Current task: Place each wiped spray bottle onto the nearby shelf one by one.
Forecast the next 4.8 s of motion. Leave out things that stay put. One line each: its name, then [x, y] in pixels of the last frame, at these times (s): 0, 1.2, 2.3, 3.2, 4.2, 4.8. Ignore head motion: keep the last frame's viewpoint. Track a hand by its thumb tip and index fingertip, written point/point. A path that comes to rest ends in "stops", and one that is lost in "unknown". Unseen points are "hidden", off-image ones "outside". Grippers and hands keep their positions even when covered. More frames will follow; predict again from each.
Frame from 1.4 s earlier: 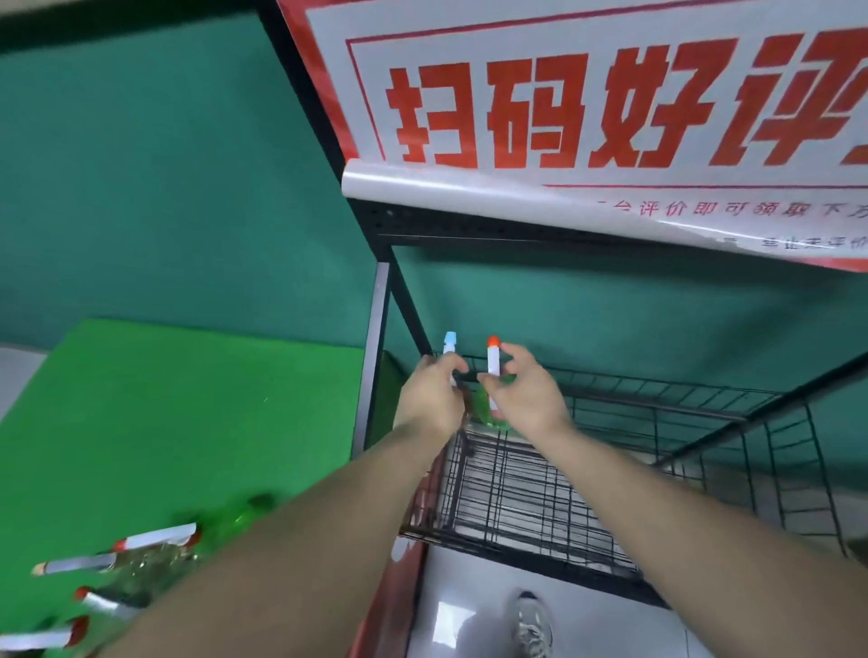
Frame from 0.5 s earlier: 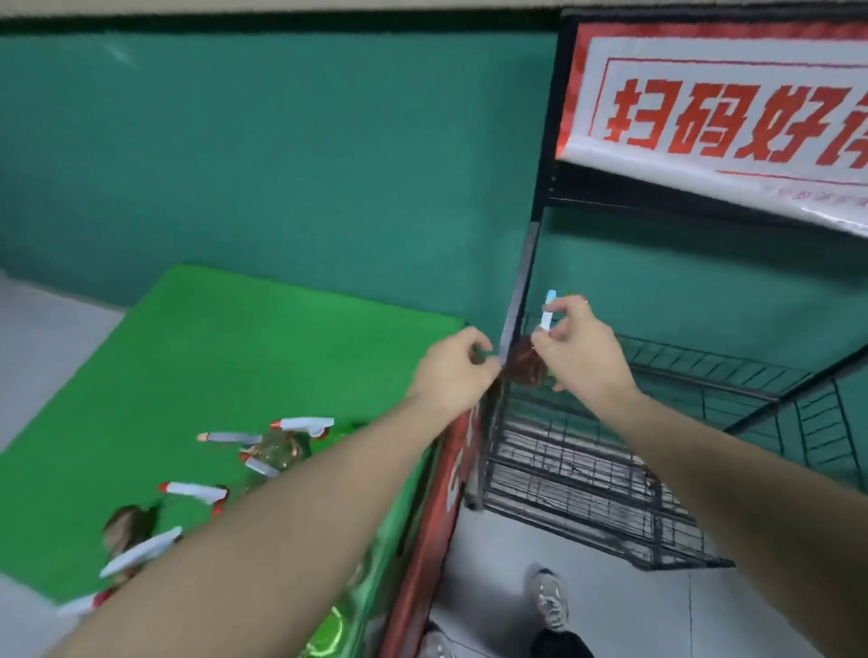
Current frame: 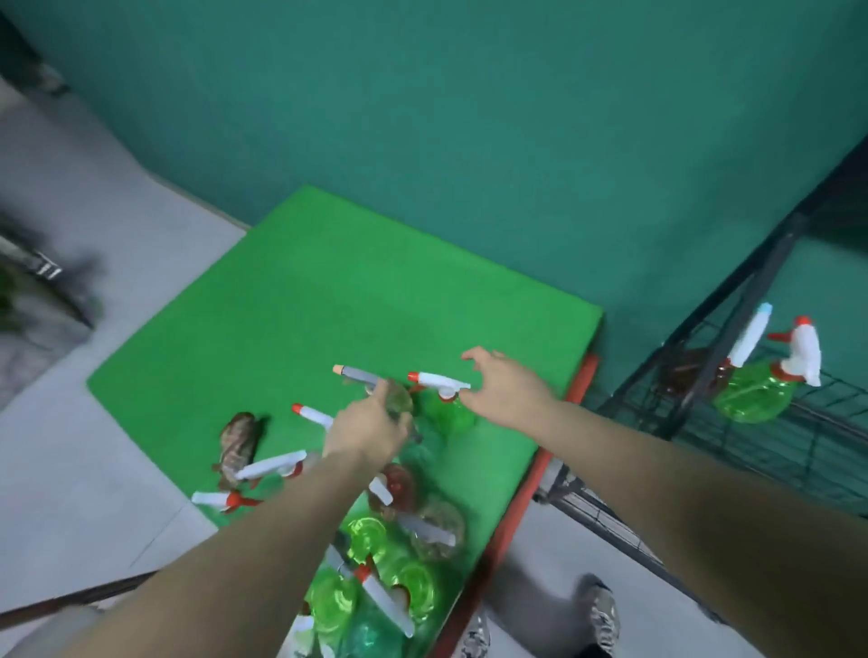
pale teal spray bottle with grey and red trigger: [414, 437] [627, 443] [721, 419] [712, 403] stops
green spray bottle with white and red trigger: [448, 407] [685, 478] [741, 430] [758, 436] stops
red spray bottle with white trigger: [392, 488] [392, 488] hidden hidden [415, 486] [731, 514]
clear pinkish spray bottle with grey trigger: [435, 529] [435, 529] [435, 529] [435, 529] [477, 513] [827, 575]
left hand: [407, 406]/[400, 391] [633, 408]/[674, 378] [737, 402]/[748, 378] [580, 413]/[575, 405] [396, 472]/[406, 476] [741, 473]/[769, 484]
right hand: [455, 389]/[462, 353] [764, 460]/[771, 468] [797, 413]/[804, 412] [669, 421]/[684, 408] [476, 497]/[496, 507] outside

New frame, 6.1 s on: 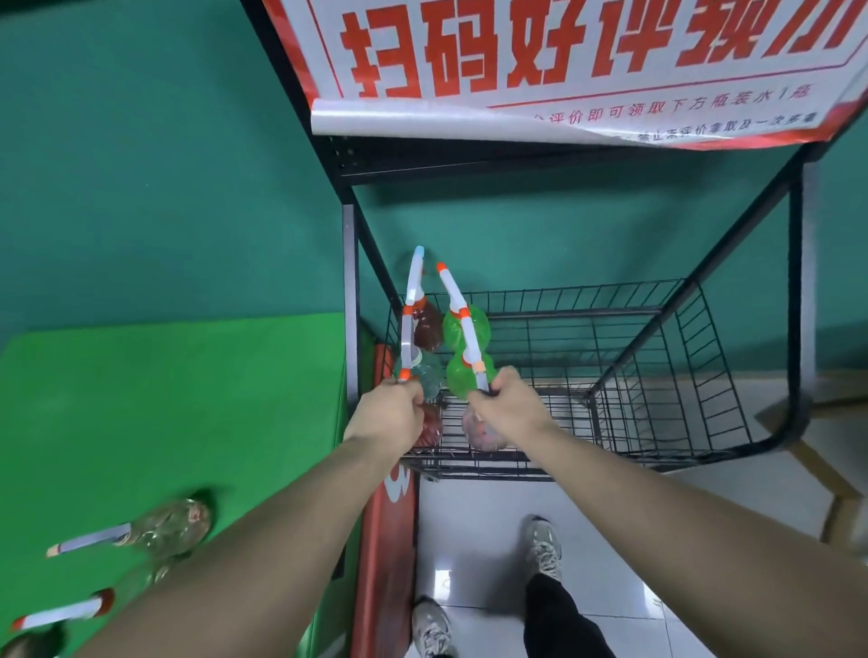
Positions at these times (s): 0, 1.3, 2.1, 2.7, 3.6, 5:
teal spray bottle with grey trigger and pale green nozzle: outside outside outside outside [542, 333] [518, 316]
green spray bottle with white and red trigger: hidden outside outside [382, 620] [590, 328] [569, 320]
left hand: [407, 402]/[417, 398] outside outside outside [553, 298]/[561, 285] [186, 652]/[181, 611]
right hand: [475, 392]/[489, 393] outside outside outside/[371, 639] [607, 293]/[618, 293] [254, 637]/[267, 594]

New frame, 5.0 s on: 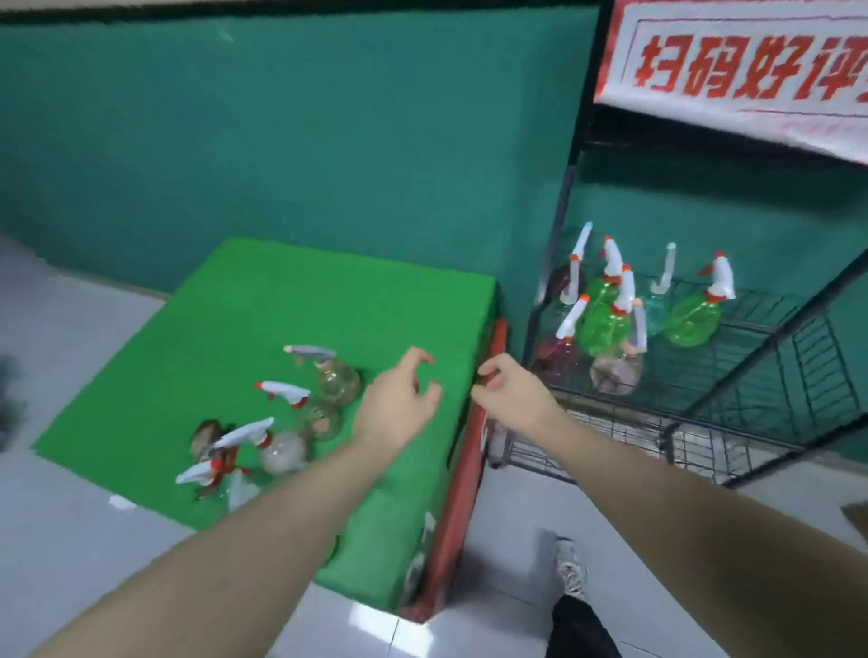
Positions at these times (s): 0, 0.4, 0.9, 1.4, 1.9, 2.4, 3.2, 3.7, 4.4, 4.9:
green spray bottle with white and red trigger: [267, 540] [267, 540] [267, 540] [281, 520] [363, 464] [656, 367] [667, 330] [665, 333] [655, 327] [655, 327]
green spray bottle with grey and blue trigger: [324, 486] [324, 486] [320, 489] [331, 472] [415, 408] [721, 354] [698, 348] [706, 344] stops
left hand: [433, 384]/[430, 363] [270, 487]/[246, 486] [289, 536]/[263, 513] [283, 505]/[272, 507] [343, 429]/[365, 419] [646, 326]/[654, 321] [647, 297]/[677, 303] [643, 299]/[686, 291] [366, 423]/[366, 396] [230, 490]/[214, 466]
right hand: [476, 391]/[480, 377] [331, 472]/[350, 452] [306, 470]/[310, 466] [343, 448]/[330, 451] [422, 398]/[428, 394] [792, 339]/[777, 331] [744, 313]/[719, 303] [748, 304]/[730, 284] [433, 406]/[424, 386] [259, 452]/[249, 426]

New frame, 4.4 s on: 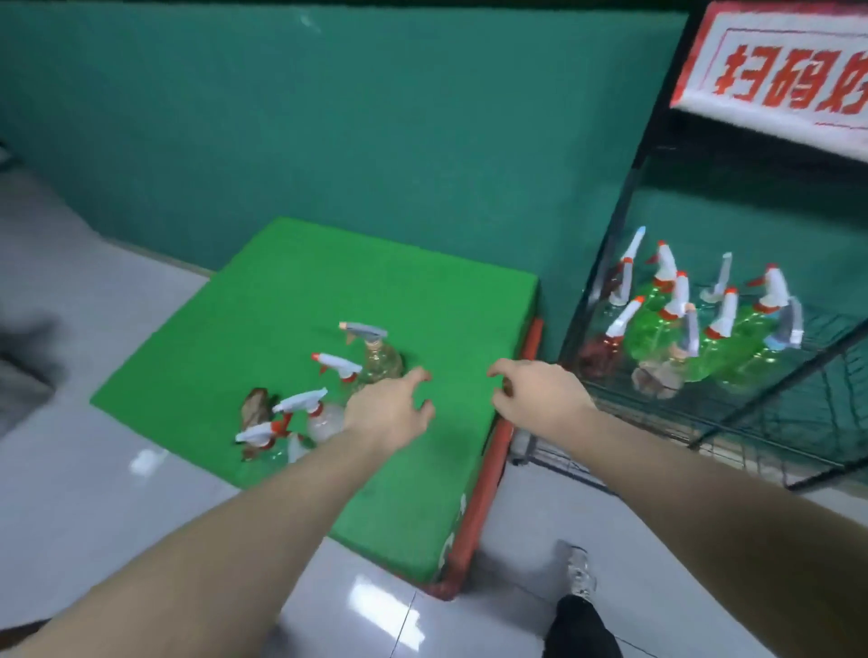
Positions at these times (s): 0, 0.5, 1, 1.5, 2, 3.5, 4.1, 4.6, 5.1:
teal spray bottle with white trigger: [298, 450] [298, 450] [299, 451] [308, 473] [477, 441] [751, 365] [723, 377] [714, 374] [714, 374]
milky pink spray bottle with white trigger: [321, 418] [321, 418] [315, 427] [381, 436] [565, 419] [791, 386] [774, 396] stops
left hand: [430, 397]/[428, 373] [293, 450]/[276, 427] [298, 452]/[300, 434] [314, 464]/[313, 464] [494, 406]/[470, 407] [774, 335]/[770, 333] [756, 342]/[748, 340] [734, 332]/[720, 337] [399, 388]/[386, 373]
right hand: [497, 386]/[486, 368] [320, 418]/[309, 393] [308, 407]/[314, 405] [373, 408]/[380, 406] [592, 384]/[608, 386] [845, 358]/[867, 358] [823, 353]/[835, 357] [794, 325]/[805, 336] [431, 380]/[443, 374]

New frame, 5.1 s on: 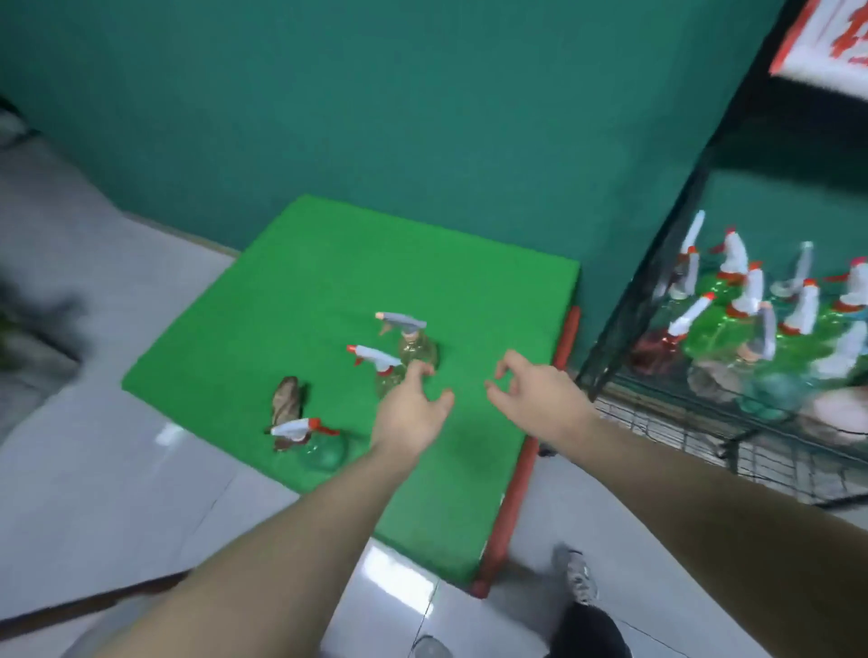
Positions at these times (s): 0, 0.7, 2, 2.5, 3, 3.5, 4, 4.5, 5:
teal spray bottle with white and red trigger: [316, 445] [318, 439] outside outside outside outside stops
clear spray bottle with white and red trigger: [388, 376] [389, 385] outside outside outside stops
clear amber spray bottle with grey trigger: [415, 347] [415, 347] [415, 347] [415, 347] [415, 347] [415, 347] [415, 347] [414, 354] [470, 358]
left hand: [450, 389]/[434, 372] [312, 419]/[304, 426] outside outside outside outside [557, 333]/[550, 337] [385, 384]/[377, 389] [444, 342]/[439, 342]
right hand: [486, 383]/[498, 376] [376, 363]/[383, 359] outside outside outside outside [573, 301]/[567, 294] [394, 330]/[390, 318] [480, 321]/[481, 321]

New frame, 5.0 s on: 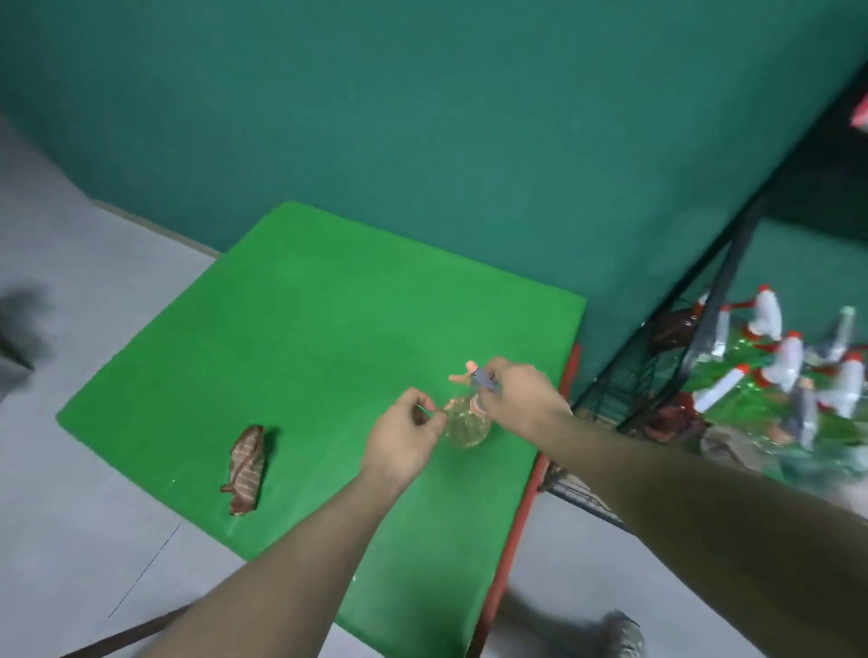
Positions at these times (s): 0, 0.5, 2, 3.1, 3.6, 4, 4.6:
milky pink spray bottle with white trigger: hidden hidden outside [867, 493] stops
clear amber spray bottle with grey trigger: [468, 415] [835, 479] outside [863, 532] stops
left hand: [441, 414]/[435, 416] [831, 422]/[832, 425] outside outside outside outside [827, 341]/[816, 326]
right hand: [484, 388]/[485, 386] outside outside outside outside outside outside

